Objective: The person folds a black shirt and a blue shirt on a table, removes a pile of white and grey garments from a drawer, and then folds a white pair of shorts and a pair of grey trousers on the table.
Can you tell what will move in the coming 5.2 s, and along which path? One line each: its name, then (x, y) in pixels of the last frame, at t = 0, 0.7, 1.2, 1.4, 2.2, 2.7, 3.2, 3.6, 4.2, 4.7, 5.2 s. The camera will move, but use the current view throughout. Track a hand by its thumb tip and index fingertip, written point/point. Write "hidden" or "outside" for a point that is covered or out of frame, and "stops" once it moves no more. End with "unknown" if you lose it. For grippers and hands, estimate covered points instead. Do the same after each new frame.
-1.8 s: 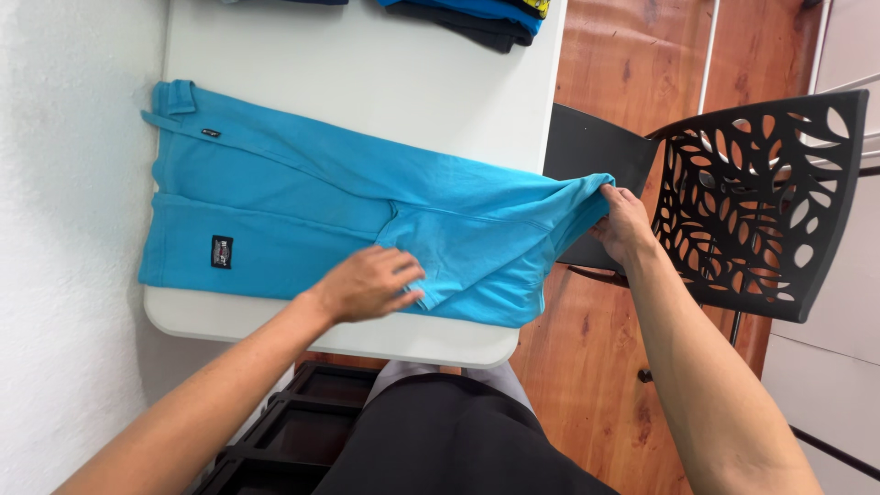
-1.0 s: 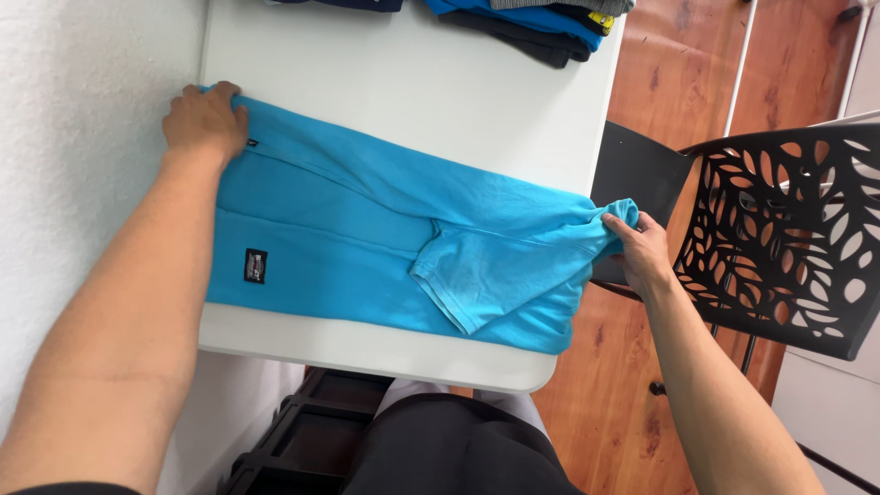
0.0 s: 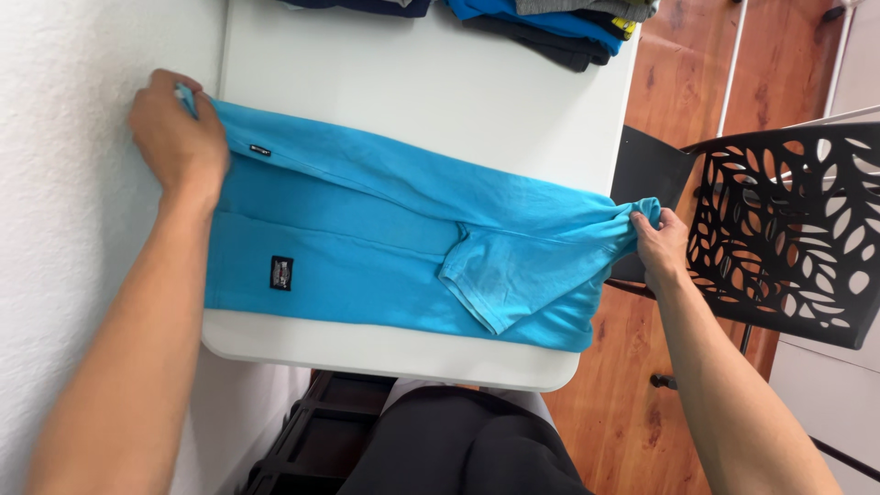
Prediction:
turquoise blue t-shirt: (413, 234) (405, 244) (413, 236) (412, 238) (430, 258) (462, 260) (457, 259) (457, 245) (429, 239) (411, 252) (508, 279)
left hand: (198, 108)/(194, 97) (249, 176)/(214, 145) (237, 143)/(205, 102) (249, 163)/(205, 135) (365, 186)/(332, 151) (399, 312)/(370, 260) (424, 352)/(427, 332) (358, 283)/(322, 258) (284, 258)/(275, 219) (289, 241)/(264, 218) (566, 364)/(572, 315)
right hand: (634, 212)/(637, 216) (556, 222)/(573, 190) (521, 249)/(509, 208) (524, 251)/(508, 208) (459, 195)/(456, 179) (449, 221)/(471, 208) (458, 205)/(467, 205) (460, 226)/(474, 208) (393, 253)/(410, 209) (408, 246)/(409, 224) (564, 277)/(550, 266)

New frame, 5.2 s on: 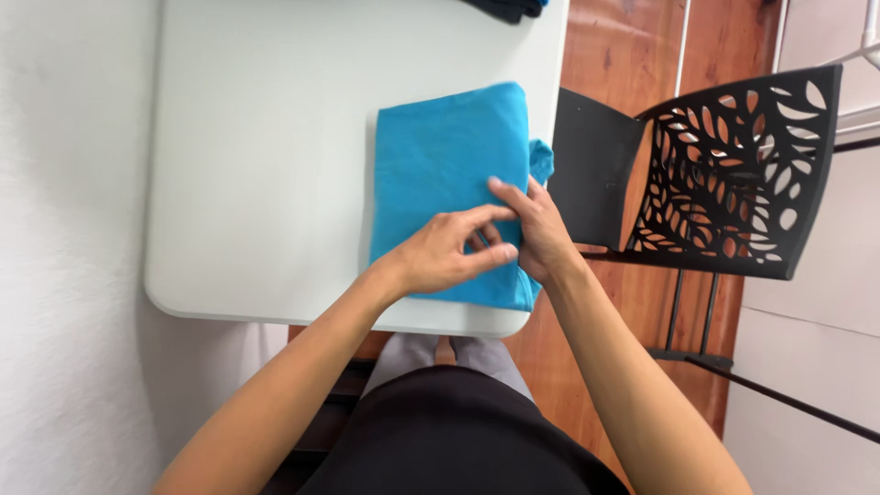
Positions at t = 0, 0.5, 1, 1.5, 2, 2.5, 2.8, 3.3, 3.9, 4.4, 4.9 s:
turquoise blue t-shirt: (451, 190) (475, 208) (466, 204) (456, 202) (451, 198) (458, 172) (451, 166) (453, 167) (452, 170) (446, 170) (441, 173)
left hand: (502, 250)/(507, 208) (447, 232)/(443, 198) (461, 258)/(471, 216) (441, 272)/(457, 266) (388, 237)/(431, 233) (401, 153)/(401, 145) (386, 150)/(353, 144) (382, 153)/(373, 163) (385, 187)/(383, 193) (370, 162)/(358, 164) (382, 168)/(350, 171)
right hand: (500, 179)/(490, 176) (519, 227)/(537, 205) (554, 201)/(539, 153) (542, 219)/(517, 176) (528, 220)/(479, 203) (519, 159)/(506, 154) (516, 143)/(527, 147) (523, 123)/(532, 130) (526, 150)/(521, 137) (504, 102)/(513, 109) (487, 129)/(527, 115)

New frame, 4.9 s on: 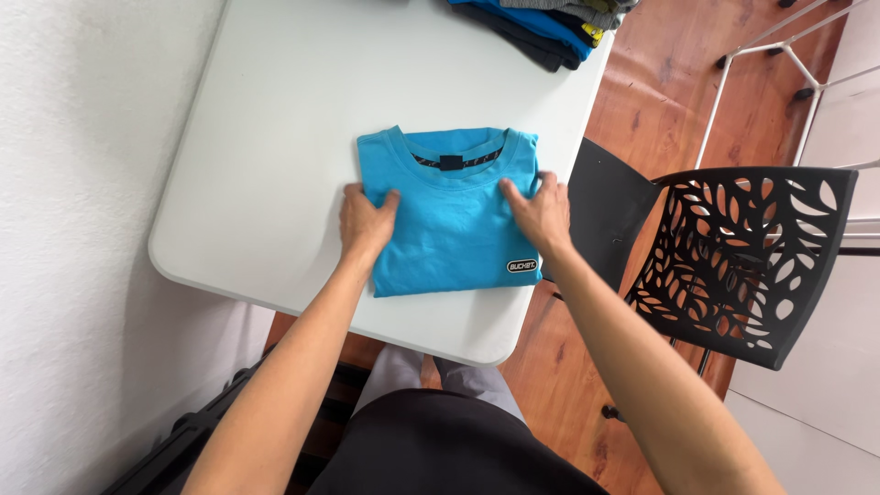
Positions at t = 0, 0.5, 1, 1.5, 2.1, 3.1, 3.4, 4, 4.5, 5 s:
turquoise blue t-shirt: (451, 212) (472, 215) (603, 18) outside outside outside outside outside outside outside
left hand: (396, 195)/(364, 191) (418, 172)/(430, 184) outside/(522, 7) outside outside outside outside outside (407, 159)/(382, 138) (344, 334)/(330, 310)
right hand: (503, 182)/(542, 177) (522, 227)/(539, 191) (709, 53)/(666, 28) outside outside outside outside outside (547, 3)/outside (373, 289)/(353, 246)

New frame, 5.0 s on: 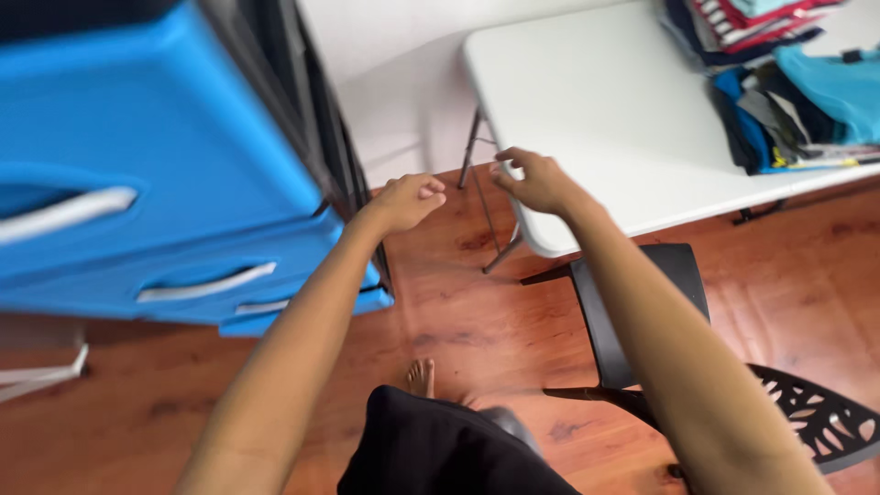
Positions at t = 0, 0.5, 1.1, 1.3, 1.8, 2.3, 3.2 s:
black plastic drawer with blue front: (193, 282) (193, 282) (287, 285) (289, 289) (310, 309) (322, 313) (336, 314)
left hand: (441, 200)/(439, 190) (306, 318)/(303, 307) (273, 307)/(291, 274) (278, 307)/(291, 273) (271, 343)/(285, 323) (254, 364)/(264, 357) (217, 303)/(201, 305)
right hand: (498, 177)/(502, 157) (370, 307)/(372, 286) (335, 320)/(341, 291) (334, 328)/(346, 294) (336, 373)/(338, 338) (369, 401)/(374, 383) (443, 369)/(452, 381)

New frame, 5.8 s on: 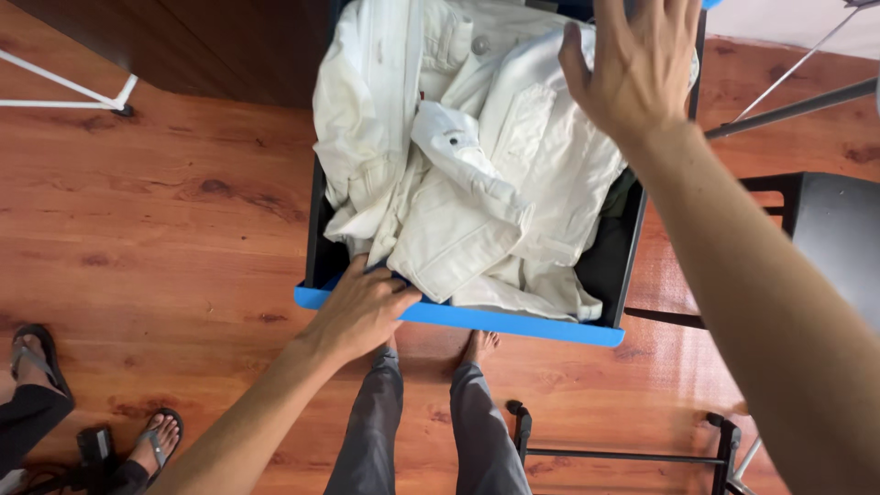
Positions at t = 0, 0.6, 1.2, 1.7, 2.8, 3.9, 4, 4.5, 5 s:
black plastic drawer with blue front: (474, 193) (501, 161) stops
bundle of white garments: (481, 158) (486, 160) (489, 167) (509, 162) outside (868, 63) (868, 49) outside outside
bundle of cream and grey garments: hidden hidden hidden hidden (416, 189) (416, 189) (416, 189) (416, 189) (506, 104)
left hand: (394, 304)/(414, 292) (438, 176)/(367, 74) (443, 167)/(380, 95) (470, 143)/(405, 87) outside (847, 36)/outside (787, 63)/outside (632, 145)/(602, 132) (448, 146)/(355, 96)
right hand: (589, 32)/outside (552, 124)/(609, 78) (542, 141)/(623, 108) (573, 131)/(575, 123) outside outside outside (797, 0)/outside (534, 117)/(599, 71)

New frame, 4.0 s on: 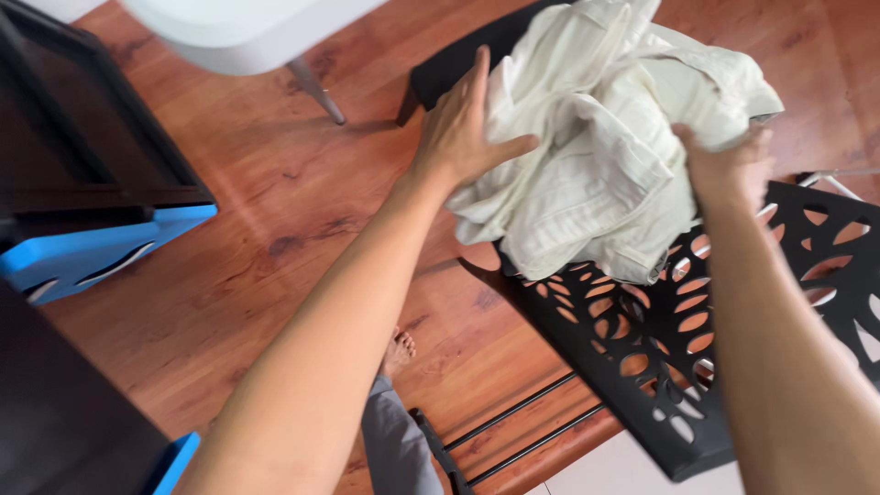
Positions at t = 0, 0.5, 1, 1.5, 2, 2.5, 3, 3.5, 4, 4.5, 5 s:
bundle of white garments: (605, 144) (607, 264) stops
bundle of cream and grey garments: outside outside (239, 151) (248, 153) (252, 184) (335, 282) (653, 465) (840, 272) (673, 165) (786, 154) (786, 154)
left hand: (531, 147)/(475, 45) (345, 210)/(355, 184) (241, 164)/(144, 97) (245, 164)/(184, 101) (241, 178)/(212, 115) (233, 322)/(241, 221) outside/(872, 448) outside (744, 98)/(689, 34) (681, 139)/(662, 115) (148, 274)/(154, 267)
right hand: (676, 134)/(769, 131) (471, 111)/(476, 94) (308, 155)/(386, 117) (328, 122)/(415, 139) (321, 158)/(332, 154) (482, 243)/(463, 228) (849, 321)/(813, 283) outside (853, 149)/(804, 147) (859, 145)/(863, 146) (548, 148)/(562, 129)

